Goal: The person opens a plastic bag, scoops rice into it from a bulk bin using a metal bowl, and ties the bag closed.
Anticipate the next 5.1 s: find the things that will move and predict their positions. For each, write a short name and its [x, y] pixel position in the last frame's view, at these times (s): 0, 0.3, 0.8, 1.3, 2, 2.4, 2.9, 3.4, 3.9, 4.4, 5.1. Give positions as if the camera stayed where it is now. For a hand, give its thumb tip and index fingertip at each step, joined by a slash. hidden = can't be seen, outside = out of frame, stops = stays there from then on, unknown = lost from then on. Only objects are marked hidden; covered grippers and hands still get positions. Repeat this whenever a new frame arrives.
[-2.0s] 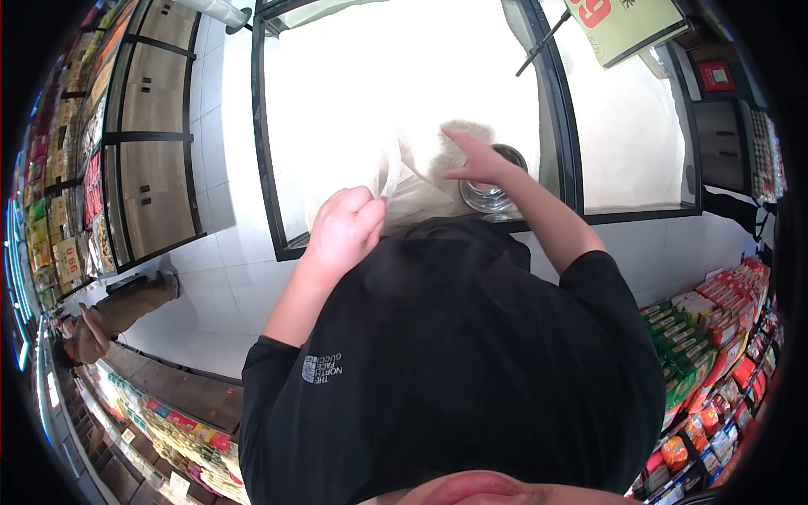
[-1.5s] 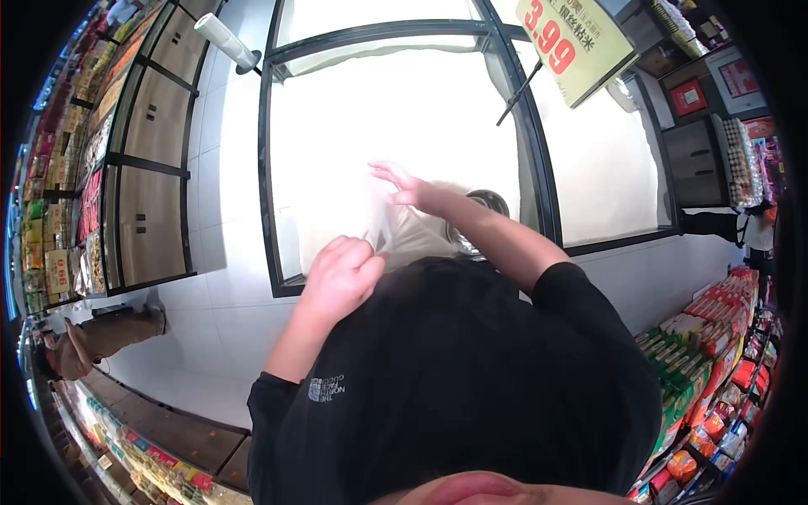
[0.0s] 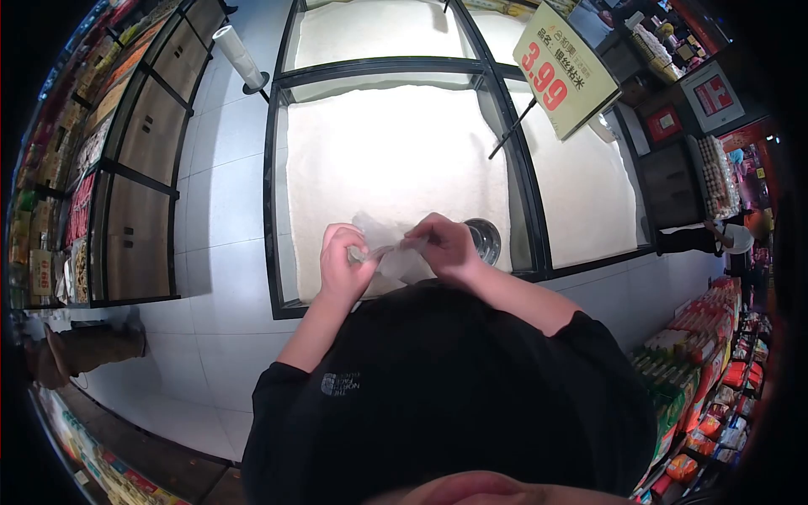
clear plastic bag: [391, 256] [381, 250] [362, 260] [410, 259] [421, 256] [411, 211] [408, 174] [434, 221] [436, 235] [419, 241] [424, 241]
left hand: [376, 245]/[362, 239] [363, 247]/[350, 233] [400, 254]/[385, 224] [403, 251]/[402, 234] [422, 196]/[429, 219] [351, 78]/[370, 120] [372, 43]/[377, 91] [365, 90]/[376, 136] [394, 182]/[398, 217] [411, 185]/[407, 211] [420, 190]/[409, 190]
right hand: [409, 243]/[411, 240] [399, 239]/[394, 237] [368, 257]/[365, 253] [443, 222]/[428, 228] [407, 223]/[382, 234] [421, 217]/[387, 225] [459, 170]/[407, 160] [399, 191]/[381, 174] [429, 224]/[401, 224] [418, 215]/[394, 212] [420, 244]/[403, 244]

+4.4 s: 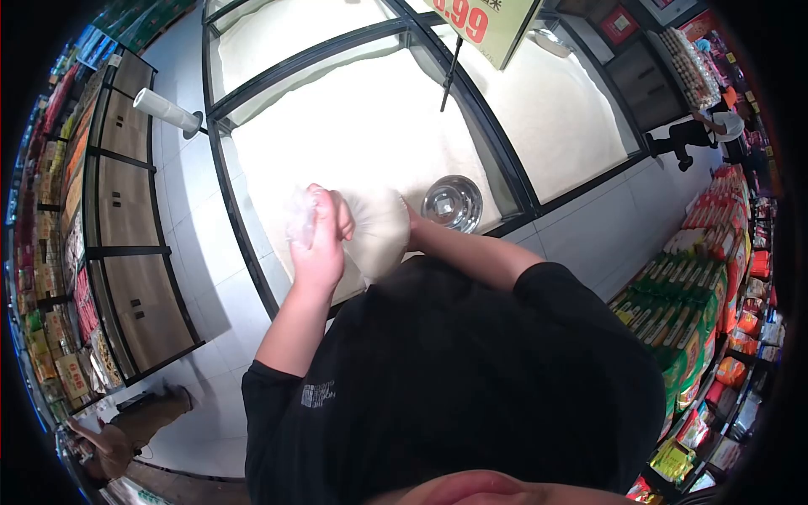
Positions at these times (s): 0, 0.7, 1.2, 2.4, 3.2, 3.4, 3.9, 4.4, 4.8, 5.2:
clear plastic bag: [370, 231] [383, 225] [399, 231] [357, 254] [353, 226] [361, 221] [365, 213] [349, 185] [347, 169] [345, 163]
left hand: [322, 189]/[330, 214] [357, 178]/[348, 181] [356, 190]/[335, 179] [336, 221]/[333, 211] [323, 204]/[325, 194] [335, 197]/[339, 187] [360, 245]/[347, 202] [353, 233]/[305, 182] [339, 197]/[304, 166] [329, 191]/[312, 158]
right hand: [369, 201]/[348, 205] [384, 228]/[368, 232] [393, 238]/[376, 240] [351, 279]/[341, 262] [353, 258]/[346, 249] [345, 240]/[339, 236] [363, 221]/[342, 230] [353, 174]/[335, 189] [336, 168]/[325, 179] [335, 157]/[325, 160]

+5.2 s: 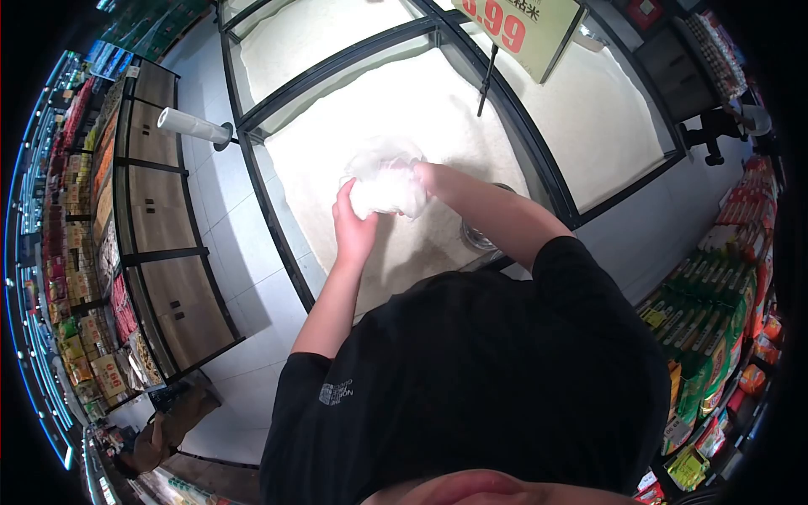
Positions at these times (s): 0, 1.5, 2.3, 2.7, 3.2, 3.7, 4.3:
clear plastic bag: [385, 183] [386, 171] [393, 192] [397, 196] [357, 210] [362, 249] [310, 285]
left hand: [371, 212]/[352, 180] [350, 200]/[352, 181] [351, 205]/[348, 197] [357, 222]/[355, 216] [321, 261]/[314, 251] [349, 306]/[348, 303] [240, 257]/[238, 249]
right hand: [375, 177]/[364, 178] [412, 133]/[391, 140] [416, 192]/[423, 155] [424, 179]/[419, 188] [403, 169]/[407, 161] [418, 255]/[421, 248] [375, 235]/[382, 229]

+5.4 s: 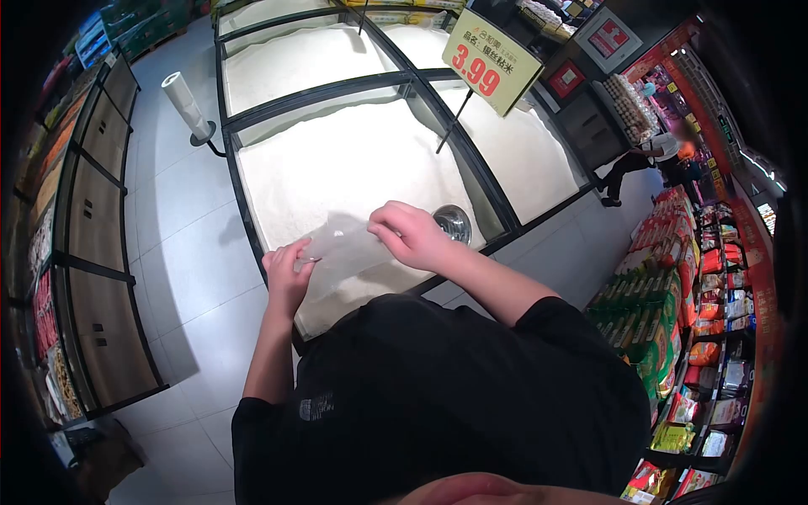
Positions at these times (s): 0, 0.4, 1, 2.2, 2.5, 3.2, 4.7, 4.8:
clear plastic bag: [343, 255] [371, 245] [368, 234] [406, 281] [362, 265] [306, 292] [451, 291] [449, 289]
left hand: [316, 260]/[305, 238] [304, 273]/[292, 271] [283, 237]/[284, 232] [326, 276]/[327, 274] [303, 276]/[302, 272] [297, 310]/[298, 299] [418, 333]/[429, 322] [421, 319]/[434, 307]
right hand: [372, 230]/[373, 223] [429, 199]/[427, 194] [446, 186]/[441, 194] [468, 264]/[462, 263] [448, 277]/[449, 274] [393, 275]/[387, 268] [487, 271]/[485, 273] [485, 279]/[484, 279]

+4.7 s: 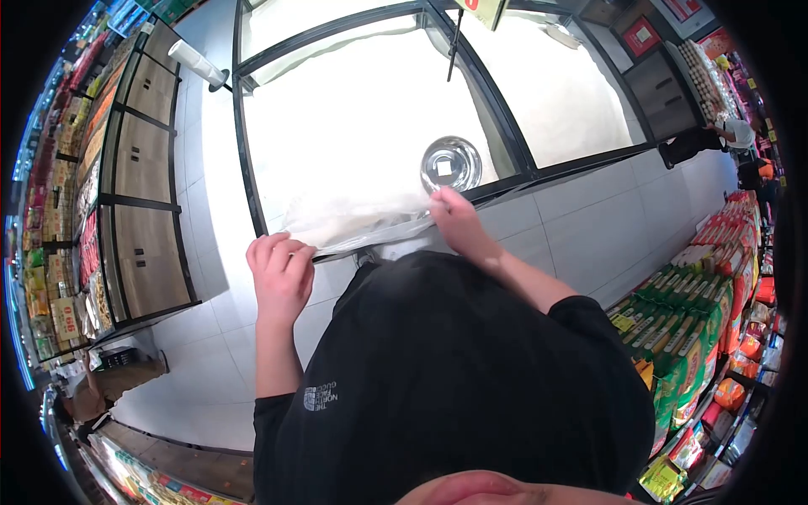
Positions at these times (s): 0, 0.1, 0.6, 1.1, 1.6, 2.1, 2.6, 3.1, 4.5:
clear plastic bag: [362, 221] [360, 218] [386, 219] [391, 226] [385, 218] [400, 247] [449, 200] [433, 205] [384, 213]
left hand: [306, 260]/[310, 250] [302, 245]/[305, 233] [342, 244]/[340, 237] [345, 266]/[338, 262] [321, 269]/[314, 262] [367, 228]/[369, 213] [418, 222]/[420, 207] [386, 227]/[391, 224] [369, 266]/[361, 243]
right hand: [433, 206]/[433, 209] [435, 217]/[437, 217] [447, 240]/[449, 236] [452, 237]/[450, 231] [441, 235]/[442, 231] [464, 210]/[457, 207] [557, 142]/[542, 134] [455, 248]/[461, 226] [417, 239]/[413, 234]

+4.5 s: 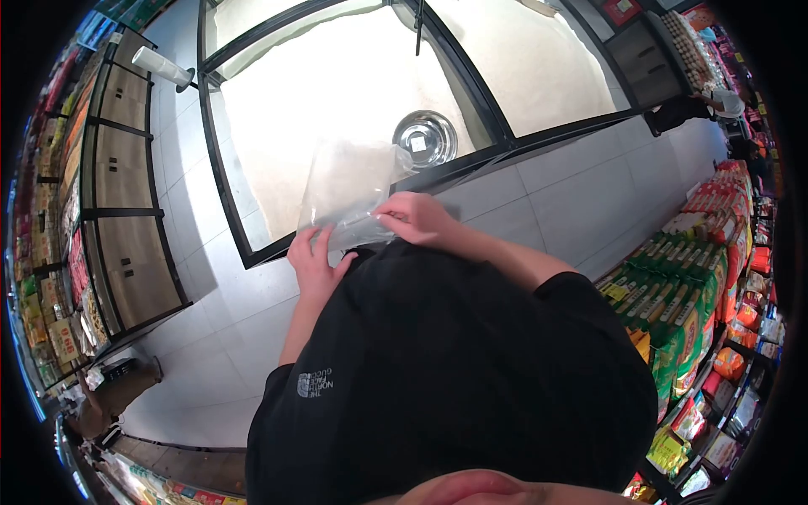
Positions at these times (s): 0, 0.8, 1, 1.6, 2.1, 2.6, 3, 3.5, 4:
clear plastic bag: [350, 196] [338, 218] [340, 220] [360, 169] [367, 181] [370, 191] [358, 183] [337, 177] [313, 173]
left hand: [341, 252]/[329, 229] [303, 254]/[294, 249] [311, 255]/[300, 248] [310, 215]/[309, 196] [297, 234]/[294, 223] [320, 240]/[314, 234] [301, 236]/[291, 227] [242, 232]/[238, 223] [247, 243]/[246, 239]
right hand: [384, 220]/[380, 215] [544, 453]/[542, 496] [506, 441]/[497, 485] [391, 152]/[383, 137] [418, 171]/[420, 165] [429, 172]/[424, 165] [405, 197]/[395, 180] [394, 154]/[380, 135] [373, 216]/[367, 201]

